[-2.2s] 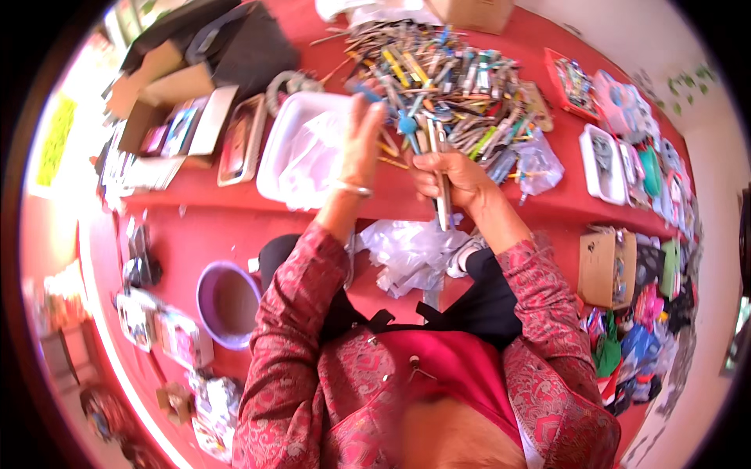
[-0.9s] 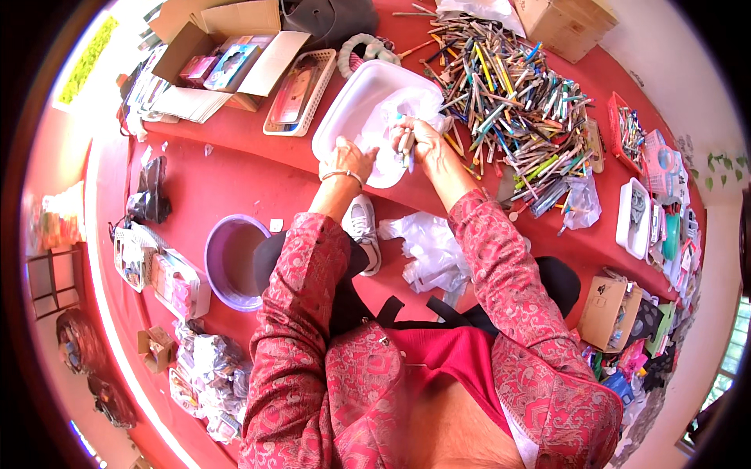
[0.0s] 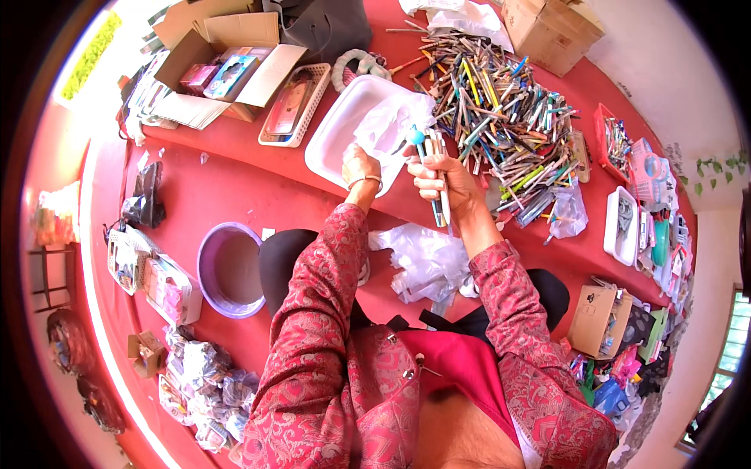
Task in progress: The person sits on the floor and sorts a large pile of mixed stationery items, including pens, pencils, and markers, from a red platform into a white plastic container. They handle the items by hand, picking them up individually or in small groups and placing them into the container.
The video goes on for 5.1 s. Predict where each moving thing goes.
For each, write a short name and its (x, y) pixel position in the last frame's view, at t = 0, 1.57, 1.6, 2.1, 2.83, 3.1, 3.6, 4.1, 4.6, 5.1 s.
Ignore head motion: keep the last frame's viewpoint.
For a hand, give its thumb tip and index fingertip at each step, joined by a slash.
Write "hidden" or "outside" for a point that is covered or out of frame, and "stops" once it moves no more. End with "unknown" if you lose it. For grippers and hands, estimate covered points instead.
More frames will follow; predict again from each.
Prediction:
bunch of pens with blue topper: (434, 176) (369, 133) (374, 132) (377, 158) (385, 153) stops
thin white plastic bag: (390, 129) (352, 142) (356, 142) (361, 153) (373, 147) stops
off-white cloth: hidden (426, 141) (426, 141) (426, 141) (426, 141) (425, 144) (496, 131) (488, 194) (539, 165) (503, 208)
left hand: (364, 155)/(358, 151) (320, 135)/(313, 134) (317, 136)/(311, 135) (329, 150)/(318, 129) (438, 265)/(436, 260) (432, 267)/(429, 263) (444, 240)/(446, 232) (477, 143)/(504, 158) (481, 162)/(507, 170) (477, 143)/(501, 147)
right hand: (428, 159)/(411, 157) (390, 118)/(393, 120) (391, 117)/(395, 118) (389, 134)/(388, 137) (441, 180)/(441, 178) (419, 154)/(433, 150) (498, 126)/(491, 129) (472, 180)/(476, 178) (542, 140)/(533, 149) (481, 176)/(486, 177)

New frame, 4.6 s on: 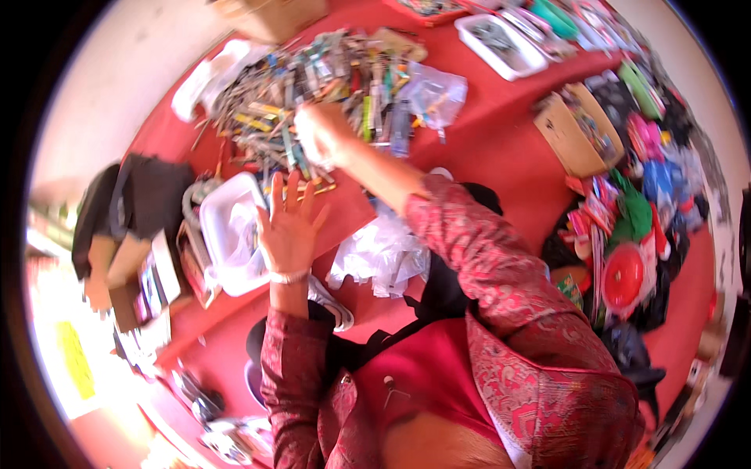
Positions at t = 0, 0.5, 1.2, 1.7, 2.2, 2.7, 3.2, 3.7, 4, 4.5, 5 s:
off-white cloth: (310, 135) (304, 211) (338, 242) (297, 199) (316, 219) (315, 206) (400, 87) (433, 91) (433, 86) (470, 91) (468, 96)
small clear plastic bag: (435, 96) (435, 96) (435, 96) (435, 96) (435, 96) (435, 96) (435, 96) (435, 96) (443, 91) (474, 96) (473, 97)
left hand: (257, 206)/(288, 176) (250, 192)/(275, 164) (296, 204)/(318, 182) (266, 186)/(280, 159) (276, 198)/(301, 175) (274, 201)/(302, 180) (295, 192)/(331, 172) (329, 209)/(349, 211) (331, 215)/(347, 217) (341, 223)/(354, 222) (357, 229)/(369, 229)
right hand: (299, 112)/(298, 129) (274, 208)/(284, 199) (284, 218)/(280, 177) (344, 128)/(328, 140) (297, 201)/(293, 187) (298, 226)/(287, 199) (409, 74)/(414, 72) (422, 110)/(426, 94) (435, 100)/(433, 96) (465, 93)/(464, 89) (431, 106)/(441, 117)

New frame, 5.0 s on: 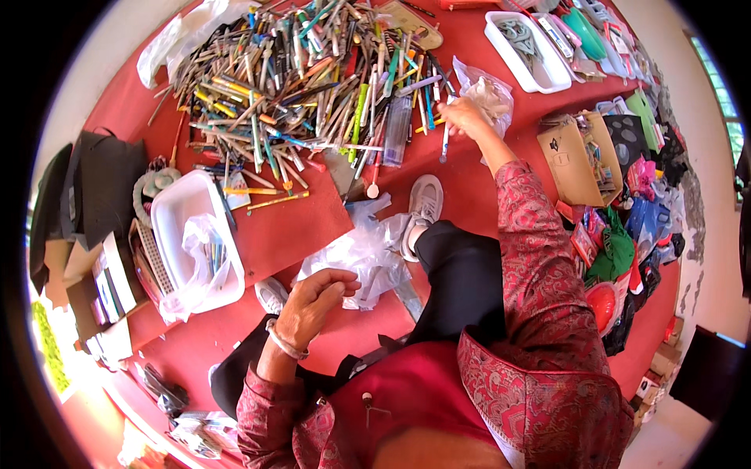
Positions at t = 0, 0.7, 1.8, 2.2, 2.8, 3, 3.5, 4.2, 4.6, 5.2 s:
clear and purple strip of pen refills: (397, 130) (383, 122) (226, 271) (237, 259) (244, 256) (242, 260) (231, 262) (236, 261) (243, 258) (237, 265)
left hand: (341, 285)/(354, 278) (353, 299)/(364, 289) (227, 260)/(233, 239) (226, 261)/(231, 239) (225, 264)/(233, 243) (215, 266)/(232, 243) (231, 279)/(219, 256) (223, 279)/(218, 256) (231, 274)/(227, 253) (247, 261)/(246, 242)
right hand: (437, 106)/(446, 120) (393, 130)/(394, 126) (246, 235)/(256, 220) (256, 226)/(249, 214) (271, 206)/(263, 202) (269, 209)/(259, 205) (281, 199)/(266, 192) (300, 187)/(283, 192) (300, 188)/(282, 184) (266, 267)/(250, 247)

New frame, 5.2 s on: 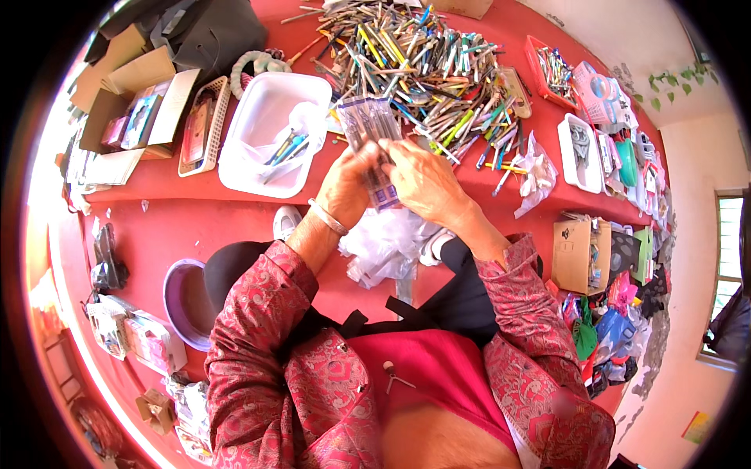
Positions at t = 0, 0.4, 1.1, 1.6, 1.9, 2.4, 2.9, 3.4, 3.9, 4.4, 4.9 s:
thin white plastic bag: (279, 148) (279, 148) (279, 148) (279, 148) (279, 148) (279, 148) (276, 148) (266, 153) (263, 160) (263, 150) (280, 143)
clear and purple strip of pen refills: (374, 147) (384, 159) (387, 145) (378, 145) (385, 163) (392, 159) (284, 158) (283, 151) (266, 163) (270, 152) (270, 152)
left hand: (376, 152)/(381, 140) (391, 166)/(399, 144) (381, 149)/(394, 136) (367, 146)/(387, 137) (371, 156)/(388, 146) (213, 114)/(201, 122) (223, 162)/(222, 158) (216, 157)/(211, 155) (213, 159)/(205, 155) (219, 165)/(217, 165) (245, 124)/(232, 83)
right hand: (392, 165)/(387, 145) (418, 154)/(418, 142) (399, 146)/(412, 139) (402, 141)/(393, 137) (377, 164)/(369, 154) (385, 150)/(379, 146) (286, 147)/(286, 151) (301, 136)/(304, 136) (276, 153)/(278, 158) (283, 113)/(297, 97) (315, 155)/(328, 166)

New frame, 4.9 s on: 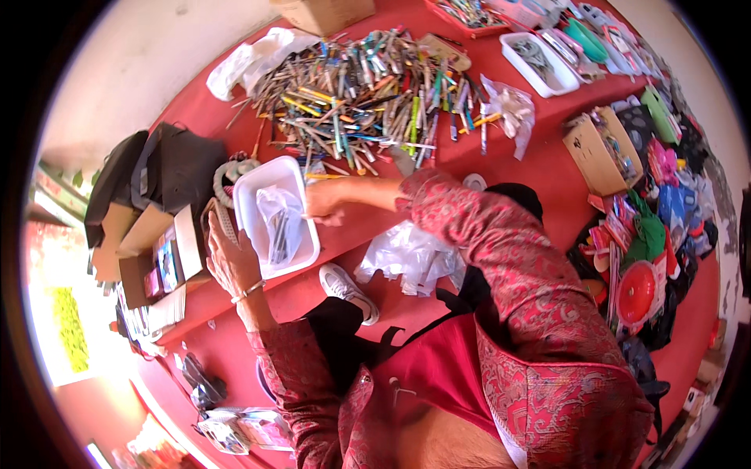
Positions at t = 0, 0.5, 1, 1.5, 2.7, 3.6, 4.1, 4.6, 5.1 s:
bunch of white and lime-green pens: (413, 121) (413, 121) (411, 118) (419, 113) (415, 125) (461, 87) (459, 97) (458, 82) (355, 143)
left hand: (239, 232)/(210, 212) (393, 242)/(390, 239) (388, 259)/(386, 256) (389, 259)/(388, 253) (396, 267)/(396, 258) (398, 268)/(398, 259) (399, 272)/(400, 265) (406, 239)/(410, 223) (327, 158)/(354, 152)
right hand: (309, 219)/(324, 221) (432, 135)/(437, 139) (405, 146)/(408, 148) (434, 111)/(427, 107) (402, 138)/(403, 134) (450, 101)/(455, 93) (445, 113)/(448, 104) (439, 94)/(441, 93) (354, 153)/(351, 155)

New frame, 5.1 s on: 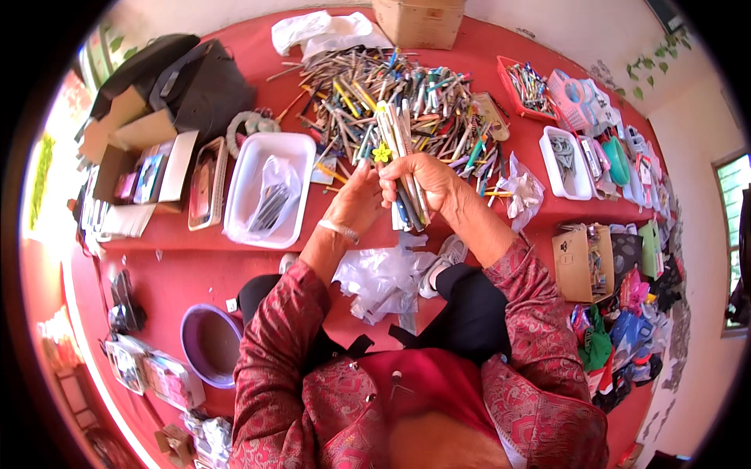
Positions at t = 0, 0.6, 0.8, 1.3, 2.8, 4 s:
bunch of white and lime-green pens: (400, 168) (343, 200) (348, 177) (336, 204) (393, 182) (379, 188)
left hand: (357, 163)/(384, 171) (341, 166)/(353, 175) (357, 166)/(373, 172) (337, 177)/(345, 177) (352, 191)/(399, 203) (351, 198)/(381, 206)
right hand: (386, 172)/(382, 172) (343, 229)/(335, 211) (353, 217)/(356, 191) (392, 153)/(386, 166) (394, 145)/(393, 142) (357, 188)/(358, 179)

